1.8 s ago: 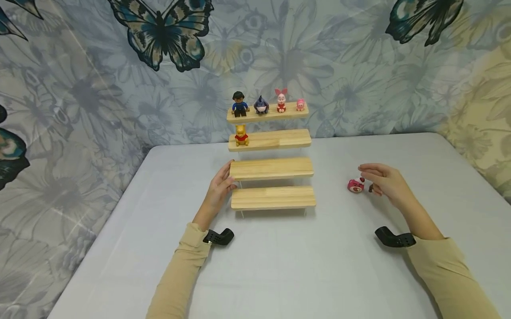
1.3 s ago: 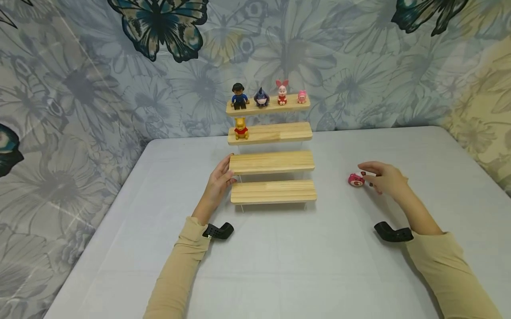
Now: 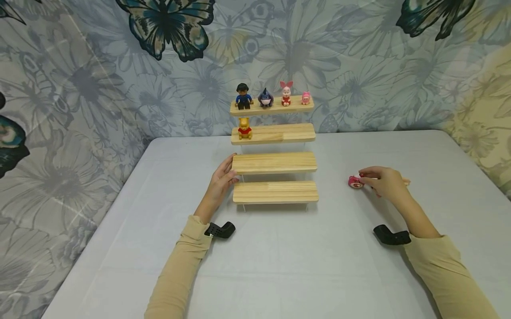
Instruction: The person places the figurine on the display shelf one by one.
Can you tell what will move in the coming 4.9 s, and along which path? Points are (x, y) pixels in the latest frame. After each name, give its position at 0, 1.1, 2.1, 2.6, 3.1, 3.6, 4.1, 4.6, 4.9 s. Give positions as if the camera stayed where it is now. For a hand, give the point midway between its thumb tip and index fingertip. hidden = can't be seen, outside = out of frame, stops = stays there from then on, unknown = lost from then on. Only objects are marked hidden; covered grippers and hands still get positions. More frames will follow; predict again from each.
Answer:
pink bear cake-roll figurine: (356, 183) (352, 177) (350, 171) (345, 165) (337, 159) (331, 152) (322, 144) (305, 138) (298, 136)
right hand: (368, 175) (364, 171) (365, 166) (360, 158) (353, 151) (348, 145) (340, 137) (319, 129) (311, 128)

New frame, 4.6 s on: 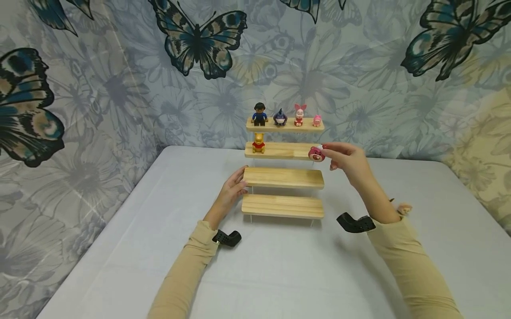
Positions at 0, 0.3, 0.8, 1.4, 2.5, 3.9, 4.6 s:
pink bear cake-roll figurine: (316, 154) (311, 152) (300, 151) (288, 148) (282, 147) stops
right hand: (330, 148) (323, 146) (311, 143) (300, 140) (291, 138) (292, 141) (297, 146)

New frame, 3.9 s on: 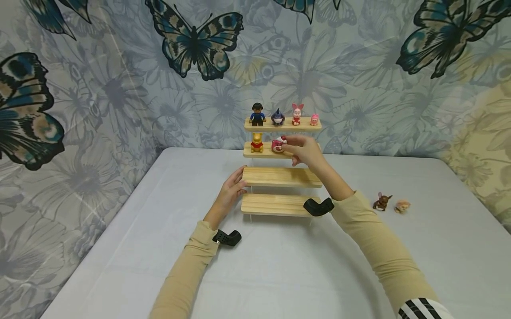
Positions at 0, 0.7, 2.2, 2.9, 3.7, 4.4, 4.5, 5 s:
right hand: (289, 141) (294, 145) (369, 157) (392, 176) (396, 186) (391, 192) (391, 192) (389, 196)

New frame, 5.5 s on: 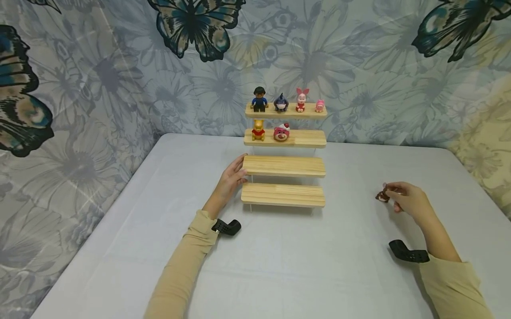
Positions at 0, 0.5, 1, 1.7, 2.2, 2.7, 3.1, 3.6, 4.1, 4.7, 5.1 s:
brown kangaroo figurine: (383, 195) (383, 193) (383, 189) (379, 185) (375, 173) (367, 162) (356, 157) (345, 147) (333, 144) (319, 140) (313, 139)
right hand: (395, 187) (396, 184) (395, 182) (392, 180) (391, 168) (383, 155) (369, 149) (361, 140) (344, 134) (333, 130) (327, 131)

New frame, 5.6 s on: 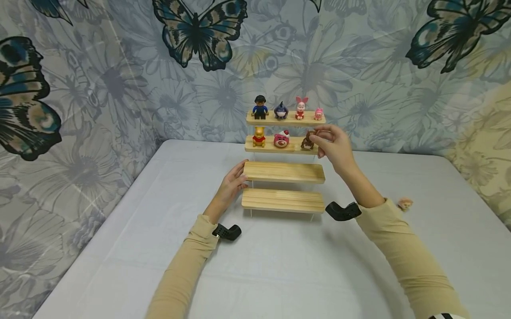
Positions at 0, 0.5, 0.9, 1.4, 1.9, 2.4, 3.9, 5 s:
right hand: (319, 132) (312, 131) (310, 129) (310, 128) (311, 129) (311, 131) (360, 147) (414, 173)

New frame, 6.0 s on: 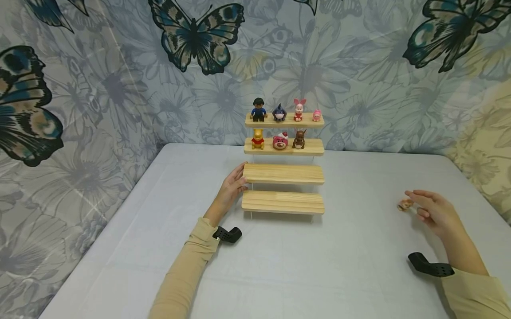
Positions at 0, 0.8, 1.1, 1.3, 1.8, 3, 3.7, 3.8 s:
small beige figurine: (405, 205) (404, 205) (403, 205) (404, 205) (403, 206) (388, 184) (373, 174) (371, 172)
right hand: (422, 193) (418, 200) (417, 202) (417, 202) (415, 201) (400, 178) (384, 168) (383, 166)

